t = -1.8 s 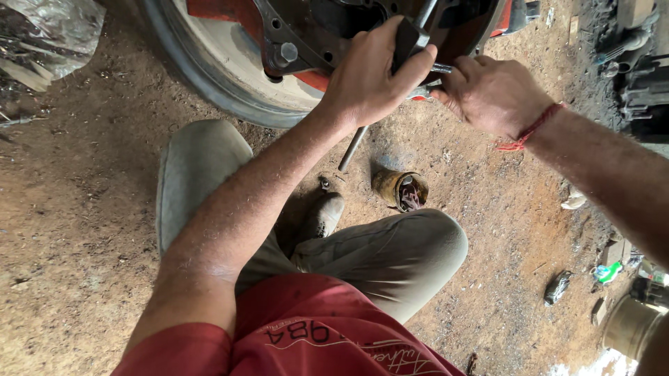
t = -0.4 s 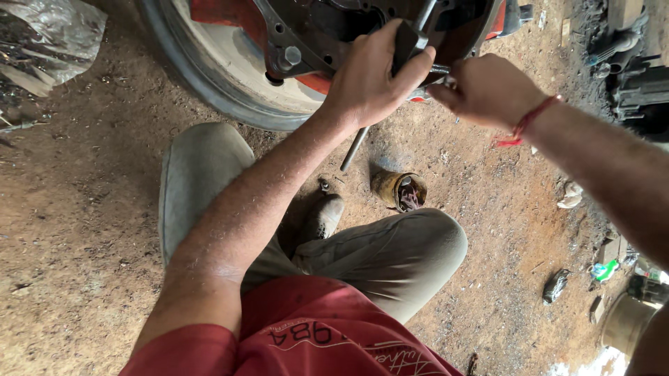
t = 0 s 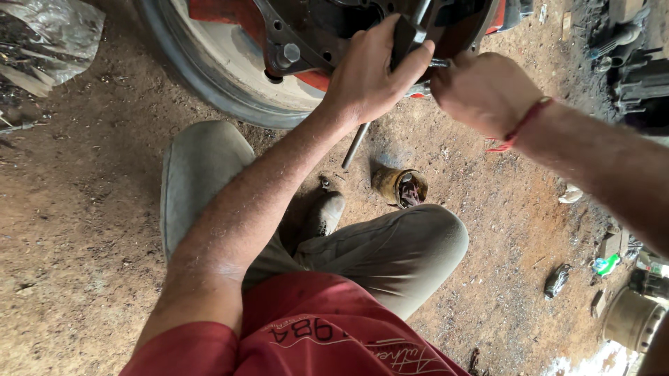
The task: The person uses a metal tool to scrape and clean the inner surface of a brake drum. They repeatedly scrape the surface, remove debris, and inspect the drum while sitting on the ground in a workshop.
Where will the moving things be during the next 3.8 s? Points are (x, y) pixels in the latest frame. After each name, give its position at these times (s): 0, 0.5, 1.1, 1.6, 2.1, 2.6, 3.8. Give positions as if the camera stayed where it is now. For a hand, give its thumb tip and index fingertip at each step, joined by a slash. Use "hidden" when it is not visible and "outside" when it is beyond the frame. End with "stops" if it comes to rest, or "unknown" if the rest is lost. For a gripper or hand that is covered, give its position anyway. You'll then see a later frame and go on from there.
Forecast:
right hand: (443, 93)/(452, 83) (436, 92)/(444, 78) (434, 95)/(446, 85) (436, 96)/(446, 71) (431, 93)/(446, 84) (429, 86)/(440, 82) (432, 95)/(442, 76)

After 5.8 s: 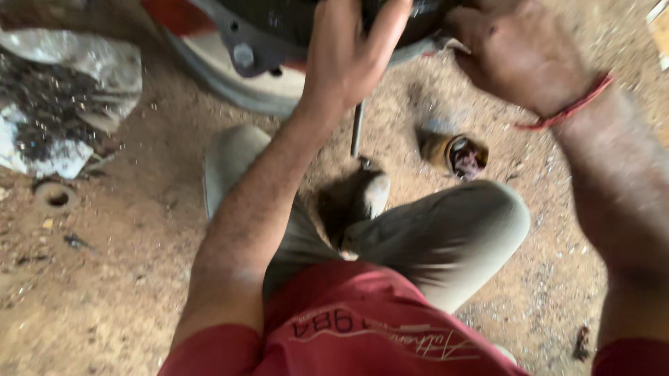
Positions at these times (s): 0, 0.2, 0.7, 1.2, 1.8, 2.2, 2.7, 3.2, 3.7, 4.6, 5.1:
T-handle tap wrench with tap: (368, 16) outside outside (360, 57) (345, 29) (334, 31) (303, 50) (357, 19) (343, 50) (355, 49) (401, 131)
thin metal pick: hidden hidden hidden hidden hidden hidden hidden (453, 127) (445, 131) (452, 132) outside
small steel bolt: hidden hidden (445, 95) (373, 126) (382, 116) (383, 118) (379, 131) (376, 140) stops
left hand: outside outside/(387, 5) (396, 1)/(389, 8) (372, 16)/(369, 37) outside/(342, 25) (350, 7)/(330, 27) (312, 21)/(304, 40) (386, 13)/(372, 22) (360, 13)/(356, 24) (369, 11)/(358, 12) (430, 127)/(410, 111)
right hand: (451, 36)/(463, 26) (429, 38)/(453, 29) (453, 88)/(451, 84) (386, 126)/(377, 125) (397, 113)/(391, 115) (383, 123)/(381, 122) (380, 128)/(381, 120) (479, 170)/(485, 169) (389, 163)/(390, 160) (390, 162)/(391, 159) (519, 175)/(528, 165)

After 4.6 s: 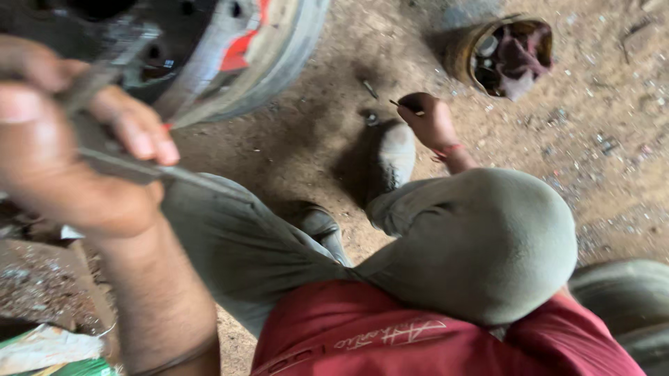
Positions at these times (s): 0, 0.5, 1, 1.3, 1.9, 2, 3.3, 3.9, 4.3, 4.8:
T-handle tap wrench with tap: (89, 141) (232, 218) (288, 263) (286, 267) (300, 289) (289, 289) (253, 278) (278, 260) (291, 263) (308, 313)
thin metal pick: (398, 104) hidden hidden hidden hidden hidden (310, 43) (289, 135) (263, 248) outside
left hand: (40, 85)/(55, 77) (267, 200)/(236, 177) (337, 262)/(297, 228) (330, 271)/(287, 228) (347, 300)/(311, 284) (331, 287)/(295, 282) (287, 257)/(256, 261) (305, 244)/(276, 238) (309, 255)/(315, 237) (327, 302)/(336, 295)
right hand: (398, 107)/(401, 99) (489, 201)/(496, 186) (386, 269)/(400, 264) (382, 263)/(393, 262) (445, 256)/(454, 248) (501, 234)/(518, 219) (327, 14)/(327, 21) (327, 25)/(333, 32) (442, 137)/(436, 118) (379, 291)/(380, 280)

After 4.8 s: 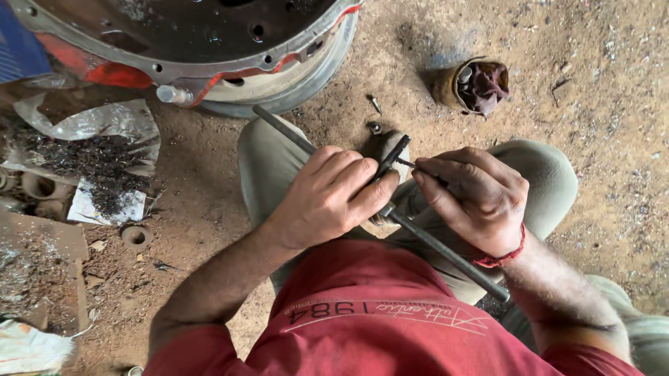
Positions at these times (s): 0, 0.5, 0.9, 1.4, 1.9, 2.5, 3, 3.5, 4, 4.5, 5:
T-handle tap wrench with tap: (368, 198) (360, 202) (361, 198) (337, 195) (341, 152) (299, 177) (287, 191) (286, 188) (284, 194) (279, 204) (323, 209)
thin metal pick: (410, 164) (400, 166) (395, 162) (425, 121) (441, 133) (503, 26) (329, 44) (334, 42) (342, 68) (355, 108) (376, 176)
left hand: (380, 194)/(393, 176) (371, 199)/(385, 183) (368, 196)/(381, 176) (375, 192)/(361, 175) (343, 115)/(365, 120) (290, 150)/(317, 155) (278, 159)/(303, 165) (274, 160)/(297, 166) (272, 166)/(297, 173) (261, 169)/(285, 175) (323, 174)/(348, 196)
right hand: (420, 177)/(425, 162) (410, 175)/(414, 162) (404, 171)/(413, 164) (439, 133)/(443, 121) (455, 140)/(463, 127) (526, 22)/(524, 12) (340, 45)/(342, 45) (339, 51)/(341, 47) (340, 67)/(343, 70) (339, 87)/(342, 92) (388, 171)/(395, 166)

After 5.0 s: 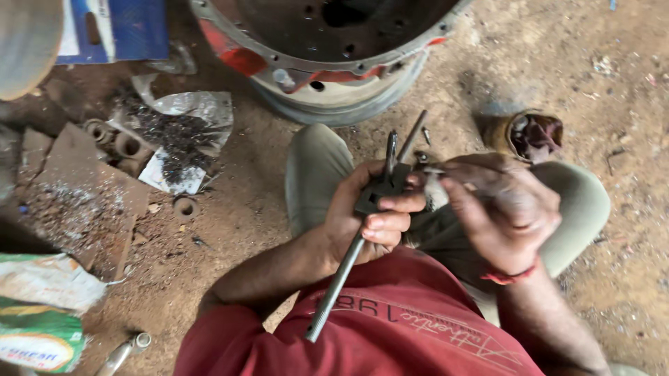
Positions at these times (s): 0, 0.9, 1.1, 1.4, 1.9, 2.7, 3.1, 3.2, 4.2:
T-handle tap wrench with tap: (380, 193) (405, 201) (404, 204) (362, 202) (341, 214) (343, 211) (356, 200) (365, 197) (483, 148)
thin metal pick: (435, 171) (451, 135) (486, 123) (428, 96) (392, 80) hidden hidden hidden (630, 181)
left hand: (386, 165)/(407, 184) (412, 179)/(426, 199) (409, 179)/(424, 200) (373, 177)/(380, 191) (345, 191)/(356, 200) (347, 183)/(357, 195) (361, 172)/(372, 186) (370, 172)/(380, 187) (521, 154)/(504, 141)
right hand: (446, 170)/(454, 164) (453, 147)/(464, 137) (481, 137)/(493, 134) (431, 97)/(432, 89) (396, 78)/(396, 80) (406, 108)/(407, 112) (439, 110)/(429, 101) (451, 115)/(437, 107) (600, 194)/(611, 184)

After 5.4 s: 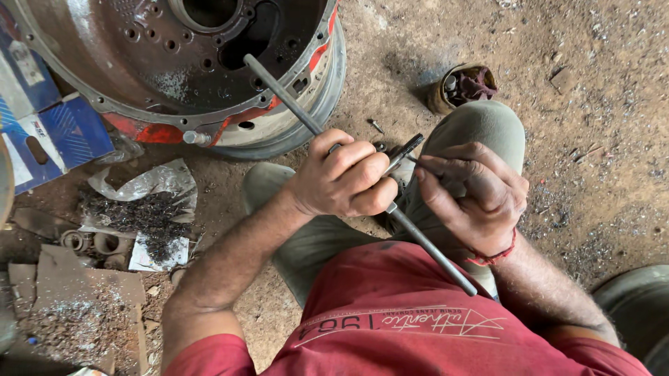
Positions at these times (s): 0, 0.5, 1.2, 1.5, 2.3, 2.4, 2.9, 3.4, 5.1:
T-handle tap wrench with tap: (361, 175) (347, 181) (336, 182) (272, 49) (317, 5) (315, 4) outside (318, 12) (336, 12)
thin metal pick: (416, 161) (406, 140) (395, 117) (375, 126) (339, 143) stops
left hand: (387, 181)/(390, 183) (376, 202)/(375, 193) (357, 169)/(348, 164) (293, 66)/(272, 48) (327, 19)/outside (326, 15)/outside (327, 18)/outside outside outside
right hand: (425, 170)/(431, 163) (453, 141)/(463, 133) (402, 125)/(402, 117) (367, 144)/(351, 123) (398, 18)/outside (382, 11)/outside outside (350, 77)/(352, 90) (390, 37)/(392, 25)

